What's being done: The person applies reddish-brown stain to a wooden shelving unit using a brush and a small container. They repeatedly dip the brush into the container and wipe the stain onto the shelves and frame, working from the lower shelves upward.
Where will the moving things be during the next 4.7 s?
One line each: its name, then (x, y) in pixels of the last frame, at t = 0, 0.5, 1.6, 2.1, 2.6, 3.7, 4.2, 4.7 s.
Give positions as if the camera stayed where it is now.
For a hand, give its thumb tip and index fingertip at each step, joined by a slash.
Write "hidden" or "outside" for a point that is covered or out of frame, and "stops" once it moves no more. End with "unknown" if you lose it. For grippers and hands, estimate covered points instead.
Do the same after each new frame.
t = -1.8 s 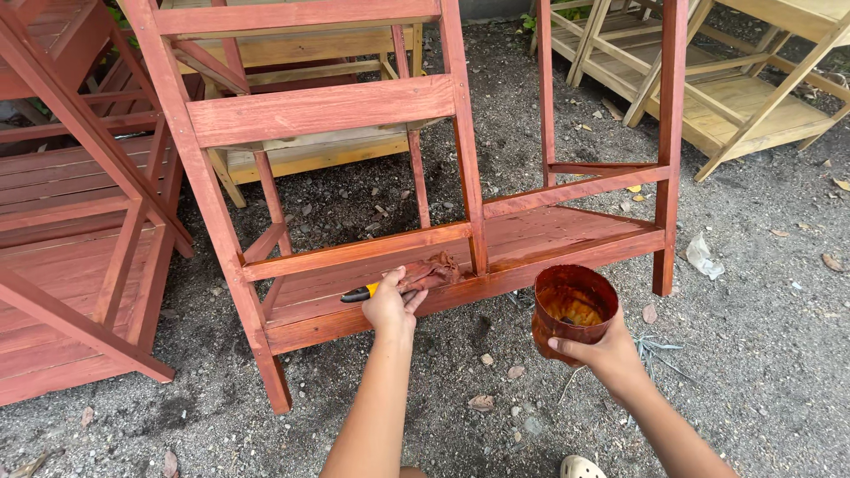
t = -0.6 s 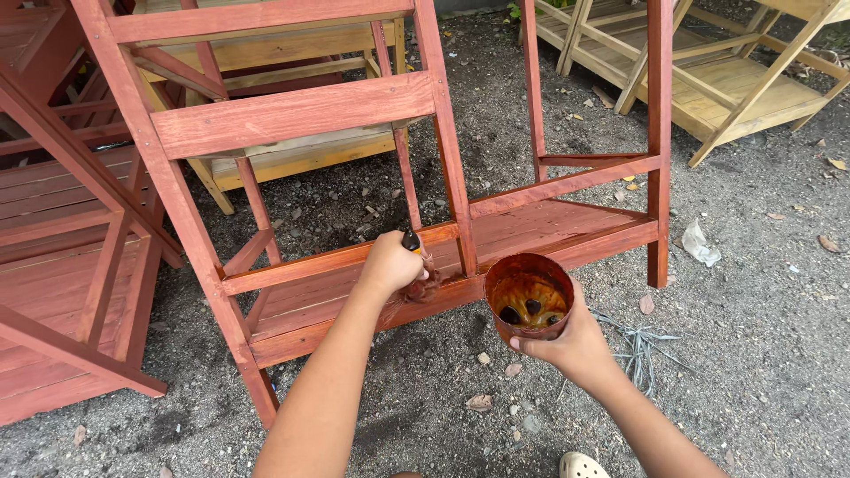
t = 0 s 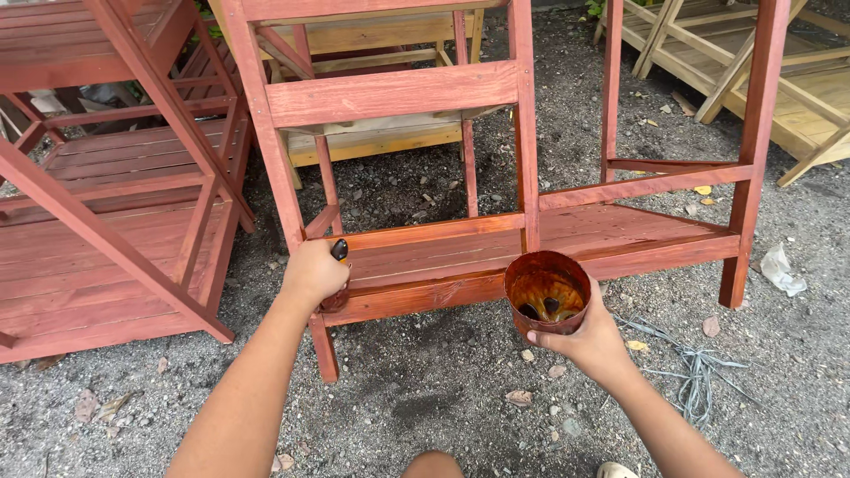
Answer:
cloth-wrapped brush with black and yellow handle: (336, 272) (440, 247) (364, 271) (352, 275) (348, 276) (354, 277) (345, 278) (430, 269)
cut plastic bottle stain container: (547, 299) (559, 297) (566, 270) (510, 264) (517, 258) (503, 268) (509, 268) (621, 247)
left hand: (347, 266)/(339, 265) (438, 259)/(440, 257) (387, 258)/(383, 257) (374, 263)/(370, 261) (371, 286)/(363, 265) (376, 264)/(372, 261) (364, 261)/(367, 262) (446, 264)/(452, 257)
right hand: (530, 337)/(566, 272) (541, 334)/(575, 270) (543, 304)/(587, 249) (492, 306)/(527, 242) (498, 299)/(534, 236) (487, 312)/(522, 240) (494, 312)/(529, 241) (588, 281)/(644, 226)

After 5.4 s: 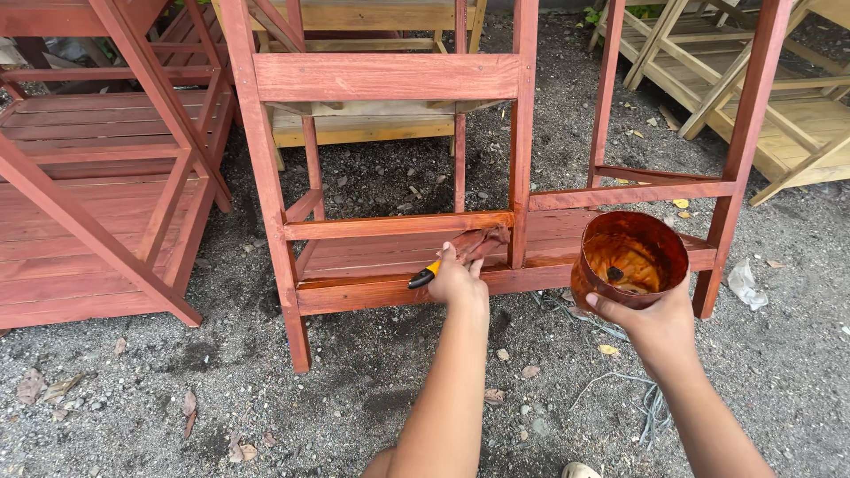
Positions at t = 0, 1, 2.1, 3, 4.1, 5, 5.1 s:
cloth-wrapped brush with black and yellow handle: (458, 255) (462, 257) (475, 246) (326, 286) (236, 254) (290, 313) (293, 332)
cut plastic bottle stain container: (628, 267) (617, 272) (607, 265) (516, 258) (401, 264) (385, 250) (373, 249)
left hand: (449, 246)/(450, 247) (457, 247)/(458, 249) (482, 232)/(477, 238) (301, 287)/(309, 284) (255, 252)/(242, 239) (306, 314)/(292, 299) (310, 335)/(294, 318)
right hand: (591, 298)/(645, 251) (579, 308)/(633, 256) (573, 300)/(632, 251) (489, 286)/(531, 238) (385, 307)/(414, 236) (364, 288)/(396, 223) (353, 289)/(385, 225)

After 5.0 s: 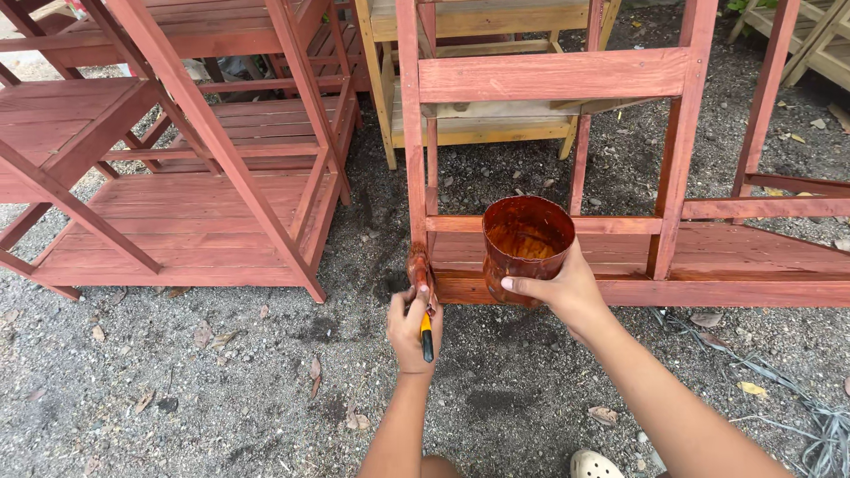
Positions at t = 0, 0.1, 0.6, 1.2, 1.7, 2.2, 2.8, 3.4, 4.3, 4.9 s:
cloth-wrapped brush with black and yellow handle: (422, 300) (423, 318) (388, 367) (457, 264) (512, 295) (505, 327) (463, 272) (381, 295) (431, 156) (438, 199)
cut plastic bottle stain container: (526, 247) (513, 245) (506, 238) (497, 271) (516, 294) (502, 304) (491, 283) (487, 284) (564, 229) (568, 221)
left hand: (436, 303)/(426, 287) (436, 323)/(425, 305) (395, 360)/(389, 360) (466, 293)/(472, 266) (512, 311)/(522, 298) (499, 336)/(517, 320) (483, 286)/(475, 268) (367, 299)/(369, 292) (449, 181)/(447, 165) (467, 203)/(461, 197)
right hand: (505, 283)/(537, 221) (494, 283)/(524, 223) (488, 274)/(516, 214) (486, 316)/(518, 223) (496, 329)/(500, 248) (490, 344)/(491, 268) (501, 325)/(499, 249) (484, 318)/(494, 255) (552, 261)/(569, 203) (551, 253)/(573, 192)

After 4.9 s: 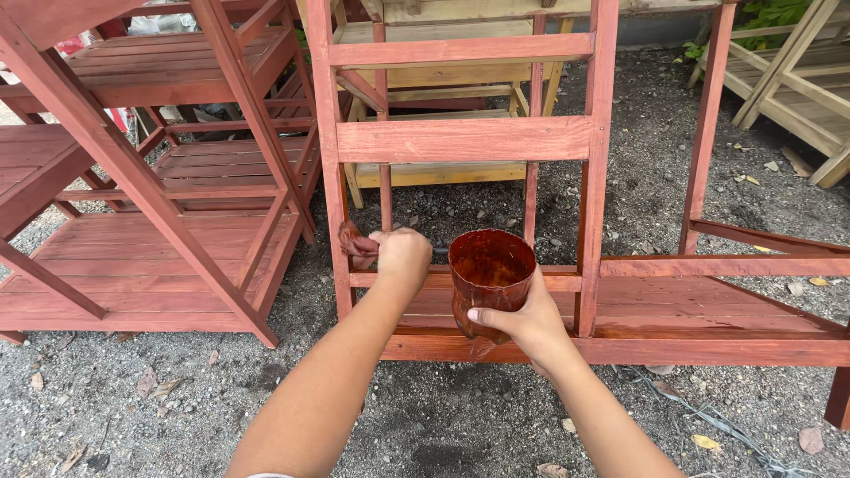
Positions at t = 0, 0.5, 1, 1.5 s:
cloth-wrapped brush with black and yellow handle: (382, 248) (384, 180) (387, 206) (394, 182)
cut plastic bottle stain container: (490, 281) (477, 279) (471, 275) (462, 270)
left hand: (411, 253)/(406, 246) (380, 196)/(380, 191) (383, 223)/(383, 215) (405, 178)/(411, 166)
right hand: (471, 316)/(499, 252) (461, 318)/(497, 248) (454, 315)/(490, 251) (444, 309)/(480, 244)

